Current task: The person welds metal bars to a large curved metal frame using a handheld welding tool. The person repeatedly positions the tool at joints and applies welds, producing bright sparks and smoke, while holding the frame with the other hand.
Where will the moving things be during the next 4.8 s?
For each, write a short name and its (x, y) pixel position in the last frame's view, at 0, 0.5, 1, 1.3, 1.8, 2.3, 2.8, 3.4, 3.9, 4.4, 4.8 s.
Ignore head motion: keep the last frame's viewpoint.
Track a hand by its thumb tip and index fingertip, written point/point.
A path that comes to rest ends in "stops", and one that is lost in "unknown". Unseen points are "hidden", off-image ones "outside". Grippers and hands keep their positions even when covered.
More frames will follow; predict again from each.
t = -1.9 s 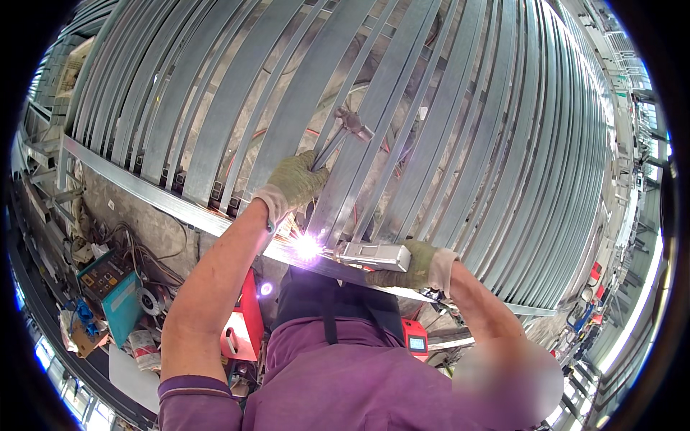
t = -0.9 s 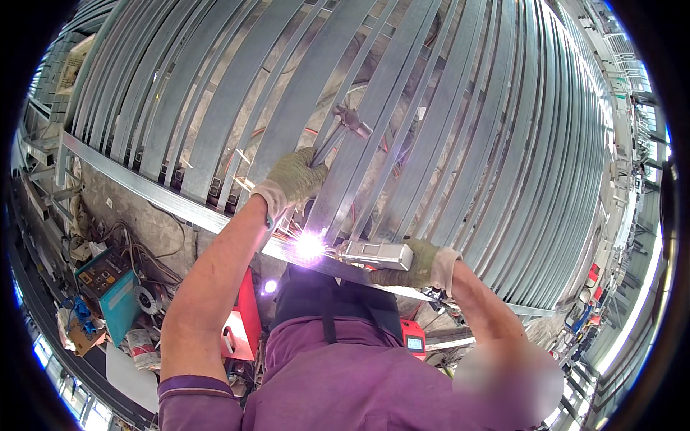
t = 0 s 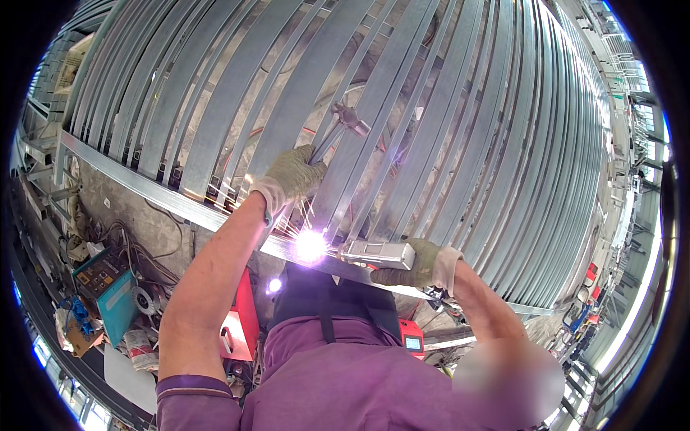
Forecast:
metal-handled hammer: (327, 143) (327, 143) (327, 143) (328, 144) (328, 143) (330, 143) (329, 143) (326, 142) (325, 141) (318, 138) (290, 140)
silver handheld welding gun: (381, 254) (382, 255) (386, 256) (387, 258) (390, 259) (393, 261) (395, 262) (394, 262) (396, 265) (410, 281) (392, 286)
left hand: (321, 167)/(316, 166) (322, 166)/(317, 165) (322, 167)/(318, 166) (323, 167)/(319, 167) (323, 168)/(319, 167) (325, 168)/(320, 168) (324, 167)/(319, 165) (324, 166)/(320, 166) (323, 166)/(319, 166) (319, 165)/(316, 162) (294, 165)/(289, 162)
right hand: (377, 282)/(380, 259) (378, 284)/(378, 258) (383, 284)/(382, 258) (383, 284)/(382, 257) (385, 287)/(385, 262) (388, 288)/(388, 259) (387, 288)/(385, 260) (388, 289)/(388, 265) (391, 291)/(392, 269) (400, 302)/(400, 287) (390, 298)/(384, 286)

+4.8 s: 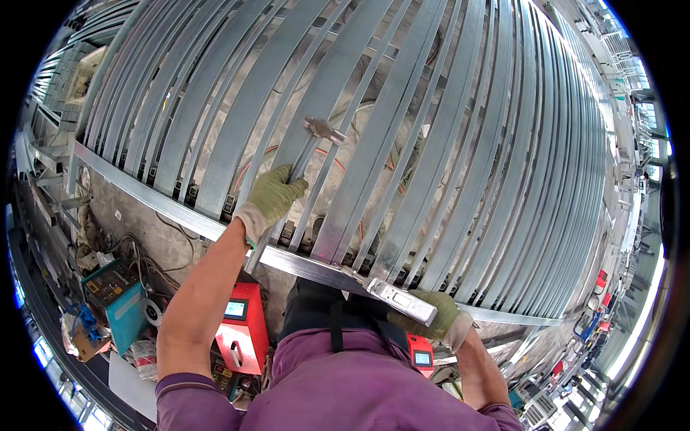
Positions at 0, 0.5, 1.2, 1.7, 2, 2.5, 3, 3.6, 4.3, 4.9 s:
metal-handled hammer: (302, 162) (311, 166) (310, 164) (315, 164) (314, 164) (314, 165) (314, 164) (313, 163) (269, 141) (280, 152)
silver handheld welding gun: (400, 301) (381, 291) (373, 293) (359, 261) (360, 259) (360, 260) (364, 261) (367, 262) (377, 277) (332, 248)
left hand: (305, 186)/(301, 183) (314, 187)/(309, 185) (314, 187)/(311, 183) (313, 186)/(310, 185) (313, 186)/(311, 185) (312, 186)/(309, 186) (311, 186)/(308, 186) (312, 186)/(310, 185) (274, 165)/(269, 164) (279, 169)/(273, 166)
right hand: (398, 312)/(393, 300) (377, 308)/(377, 293) (371, 317)/(369, 294) (353, 286)/(353, 270) (356, 287)/(357, 270) (357, 289)/(359, 268) (361, 291)/(362, 268) (363, 287)/(366, 269) (367, 307)/(372, 282) (325, 277)/(329, 255)

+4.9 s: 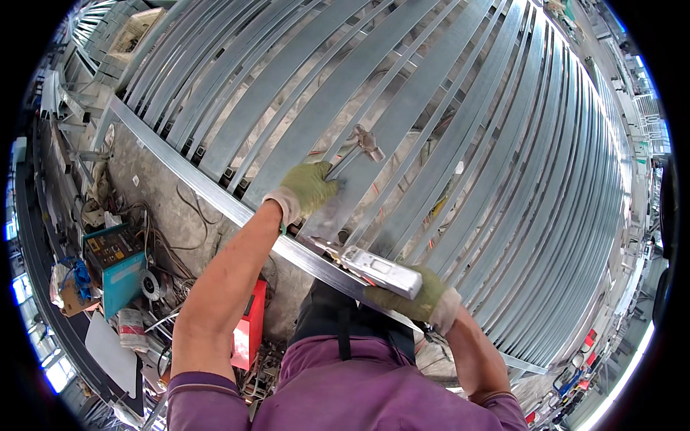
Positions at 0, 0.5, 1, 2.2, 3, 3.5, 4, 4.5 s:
metal-handled hammer: (341, 166) (339, 164) (338, 163) (246, 148) (212, 169) stops
silver handheld welding gun: (381, 270) (365, 257) (363, 257) (367, 260) (371, 260) (374, 262) stops
left hand: (338, 183)/(330, 178) (336, 181)/(328, 179) (336, 180)/(326, 178) (256, 161)/(252, 165) (222, 174)/(216, 183) stops
right hand: (371, 296)/(374, 275) (353, 282)/(349, 262) (355, 283)/(351, 265) (358, 287)/(360, 269) (362, 286)/(363, 266) (364, 289)/(366, 270) stops

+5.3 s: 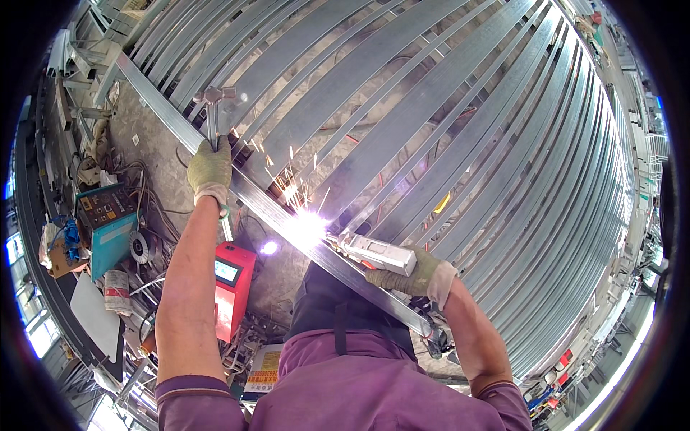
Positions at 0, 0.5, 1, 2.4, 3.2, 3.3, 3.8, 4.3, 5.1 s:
metal-handled hammer: (212, 131) (212, 131) (213, 132) (211, 132) (219, 139) (218, 140) (300, 132) (333, 142) (332, 140)
silver handheld welding gun: (382, 255) (384, 257) (385, 258) (386, 260) (401, 302) (389, 297) (360, 248) (341, 237) (342, 238)
left hand: (224, 137)/(214, 152) (224, 137)/(214, 151) (225, 136)/(215, 150) (222, 135)/(213, 149) (230, 147)/(225, 161) (230, 149)/(225, 162) (299, 151)/(292, 156) (325, 158)/(318, 151) (326, 154)/(317, 152)
right hand: (370, 283)/(378, 261) (373, 285)/(387, 261) (374, 286)/(382, 263) (378, 287)/(389, 264) (373, 312)/(383, 302) (355, 305)/(368, 292) (336, 268)/(349, 252) (327, 261)/(338, 248) (328, 264)/(343, 248)

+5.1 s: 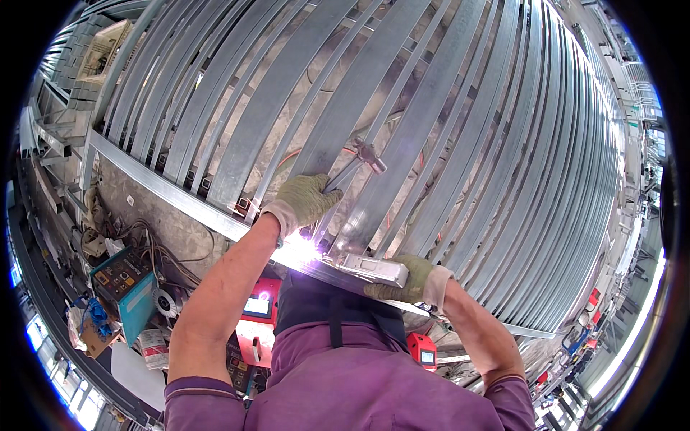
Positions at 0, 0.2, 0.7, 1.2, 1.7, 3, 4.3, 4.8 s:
metal-handled hammer: (340, 177) (340, 177) (339, 177) (340, 176) (287, 153) (294, 156) (289, 156) (288, 157)
silver handheld welding gun: (374, 268) (375, 269) (379, 270) (381, 272) (392, 288) (338, 247) stops
left hand: (338, 194)/(327, 190) (339, 194)/(327, 193) (340, 193)/(328, 191) (339, 193)/(326, 190) (294, 177)/(286, 174) stops
right hand: (370, 298)/(376, 275) (371, 299)/(375, 274) (374, 298)/(382, 274) (375, 299)/(380, 276) (380, 314)/(385, 293) (331, 275)/(335, 253) stops

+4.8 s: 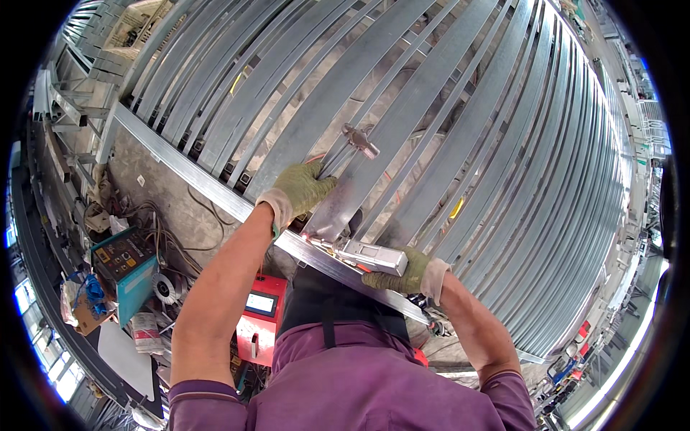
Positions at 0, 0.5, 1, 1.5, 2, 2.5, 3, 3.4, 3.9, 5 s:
metal-handled hammer: (332, 164) (247, 142) (225, 158) stops
silver handheld welding gun: (373, 256) (374, 258) (376, 259) (377, 260) (380, 260) (382, 262) (383, 263) (385, 264) (386, 265) (390, 269)
left hand: (336, 181)/(331, 180) (259, 156)/(260, 161) (235, 166)/(237, 173) stops
right hand: (367, 285)/(367, 263) (368, 284)/(368, 262) (368, 284)/(370, 263) (370, 286)/(369, 262) (372, 288)/(373, 265) (375, 288)/(376, 266) (377, 290)/(378, 267) (379, 290)/(379, 268) (381, 291)/(381, 270) (386, 295)/(390, 277)

